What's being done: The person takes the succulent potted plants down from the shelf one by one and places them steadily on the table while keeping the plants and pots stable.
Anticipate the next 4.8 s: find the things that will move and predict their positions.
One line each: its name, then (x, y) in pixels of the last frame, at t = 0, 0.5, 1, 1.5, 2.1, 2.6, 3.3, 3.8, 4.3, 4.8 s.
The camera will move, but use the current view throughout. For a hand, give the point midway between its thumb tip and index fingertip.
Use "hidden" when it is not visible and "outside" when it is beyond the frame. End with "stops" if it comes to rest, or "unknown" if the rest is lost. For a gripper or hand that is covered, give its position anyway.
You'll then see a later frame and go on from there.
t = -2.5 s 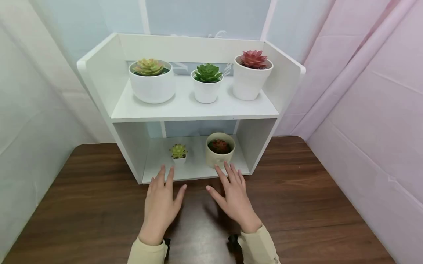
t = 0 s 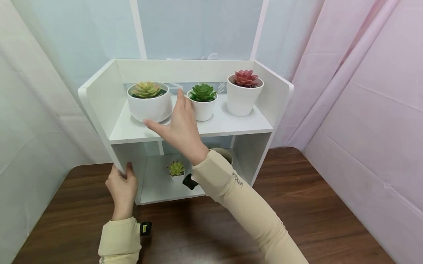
yellow-green succulent in wide white pot: (149, 102) (148, 101) (148, 100) (148, 100) (151, 102) (159, 116) (170, 149) (175, 168) (181, 180) (179, 197)
right hand: (165, 103) (160, 100) (156, 99) (154, 100) (158, 102) (163, 118) (175, 153) (180, 172) (184, 185) (183, 200)

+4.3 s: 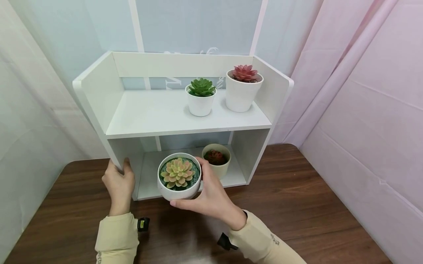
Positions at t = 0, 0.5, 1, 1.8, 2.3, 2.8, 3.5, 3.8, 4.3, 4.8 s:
yellow-green succulent in wide white pot: (179, 176) (177, 193) (176, 205) (174, 217) stops
right hand: (182, 181) (181, 196) (180, 208) (179, 221) (180, 222) (181, 222) (186, 208) (193, 167) (203, 125) (210, 106)

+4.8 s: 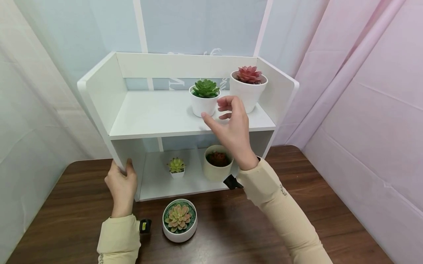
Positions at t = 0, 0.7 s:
right hand: (214, 108) (215, 98)

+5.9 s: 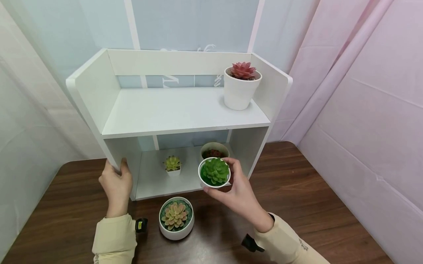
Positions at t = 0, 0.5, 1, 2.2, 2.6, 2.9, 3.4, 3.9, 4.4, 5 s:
green succulent in small white pot: (214, 174) (214, 187) (214, 197) (214, 205) stops
right hand: (217, 176) (217, 190) (217, 198) (216, 208) (217, 209) (217, 208) (227, 202) (235, 179) (251, 134) (249, 109)

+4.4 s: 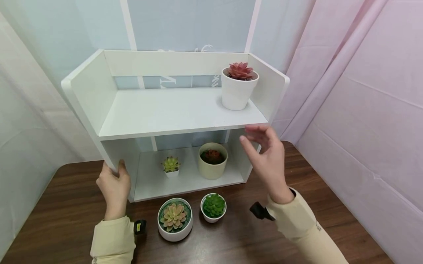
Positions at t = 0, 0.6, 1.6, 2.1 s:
right hand: (249, 134) (247, 109) (247, 97) (247, 90)

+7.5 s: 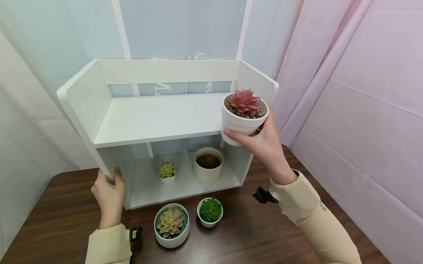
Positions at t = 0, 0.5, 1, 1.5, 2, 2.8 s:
red succulent in tall white pot: (244, 117) (247, 127) (247, 140) (247, 152) (251, 159) (248, 177)
right hand: (244, 114) (247, 126) (248, 141) (250, 153) (253, 162) (250, 182)

